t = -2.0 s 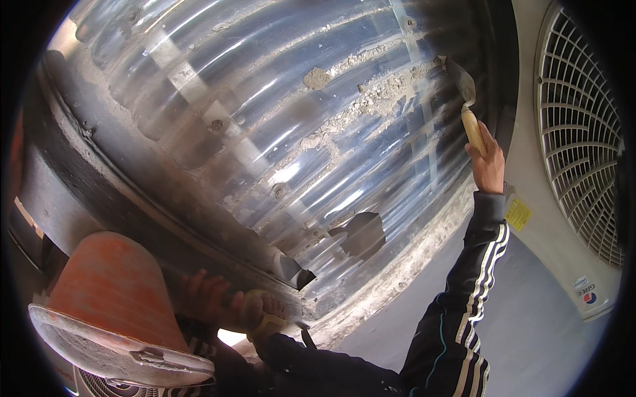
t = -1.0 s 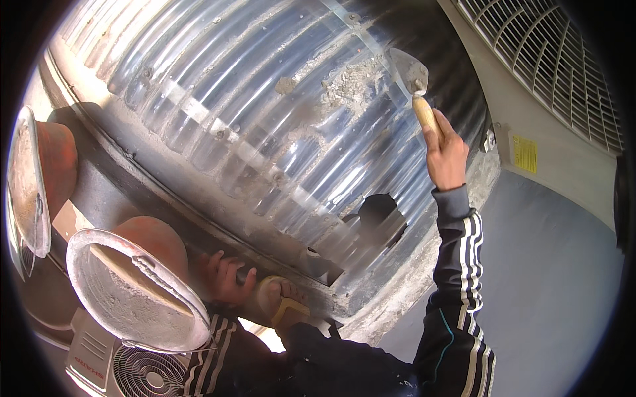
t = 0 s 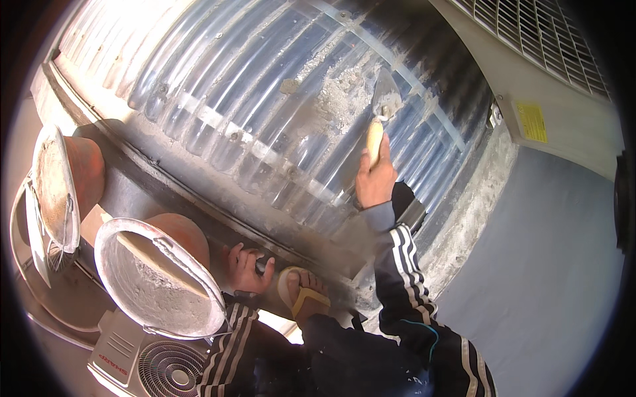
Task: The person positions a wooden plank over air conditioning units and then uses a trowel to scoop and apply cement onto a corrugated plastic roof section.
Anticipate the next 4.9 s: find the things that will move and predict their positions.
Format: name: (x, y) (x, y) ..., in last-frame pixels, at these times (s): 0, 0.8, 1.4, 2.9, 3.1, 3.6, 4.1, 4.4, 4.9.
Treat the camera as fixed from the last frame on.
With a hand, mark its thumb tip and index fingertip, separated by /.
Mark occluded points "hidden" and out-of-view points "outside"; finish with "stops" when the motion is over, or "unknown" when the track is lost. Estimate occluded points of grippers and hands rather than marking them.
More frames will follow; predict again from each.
trowel with wooden handle: (378, 121) (416, 11) outside (365, 66) (377, 47) (337, 96) (328, 125) (307, 152) (269, 153)
left hand: (271, 260)/(261, 256) (279, 265)/(268, 258) (282, 269)/(271, 264) (274, 258)/(264, 255) (276, 257)/(266, 253) (276, 257)/(266, 253) (276, 256)/(266, 253) (278, 254)/(269, 250) (273, 256)/(263, 253)
right hand: (368, 152)/(387, 137) (414, 21)/(421, 13) (424, 13)/(425, 1) (386, 98)/(387, 72) (387, 74)/(390, 59) (361, 132)/(358, 101) (357, 164)/(358, 132) (334, 186)/(318, 179) (273, 172)/(257, 179)

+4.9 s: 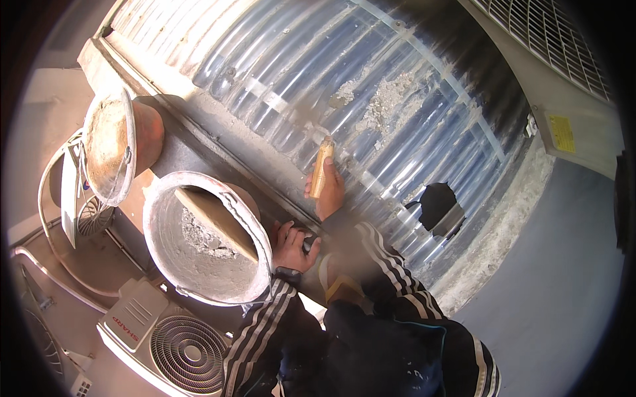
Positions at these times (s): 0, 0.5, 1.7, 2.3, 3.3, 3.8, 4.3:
trowel with wooden handle: (327, 142) (352, 148) (400, 137) (435, 112) (379, 172) (419, 123) (423, 137)
left hand: (317, 240)/(309, 236) (316, 241)/(308, 236) (318, 240)/(309, 235) (292, 183)/(307, 177) (295, 171)/(304, 175) stops
right hand: (330, 159)/(313, 165) (350, 164)/(330, 168) (400, 161)/(393, 160) (436, 138)/(447, 123) (381, 204)/(397, 182) (418, 157)/(431, 135) (425, 170)/(435, 146)

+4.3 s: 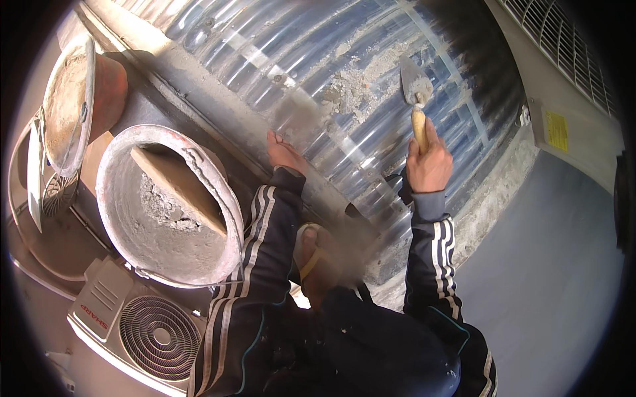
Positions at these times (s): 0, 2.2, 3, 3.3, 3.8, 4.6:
trowel with wooden handle: (417, 109) (374, 119) (376, 146) (380, 143) (391, 139) (285, 172)
left hand: (270, 129)/(278, 137) (372, 106)/(342, 84) (369, 104)/(370, 83) (374, 101)/(374, 80) (383, 90)/(382, 67) (206, 98)/(175, 63)
right hand: (416, 144)/(429, 120) (374, 163)/(383, 148) (373, 171)/(381, 155) (378, 170)/(387, 153) (391, 171)/(400, 151) (333, 250)/(333, 195)

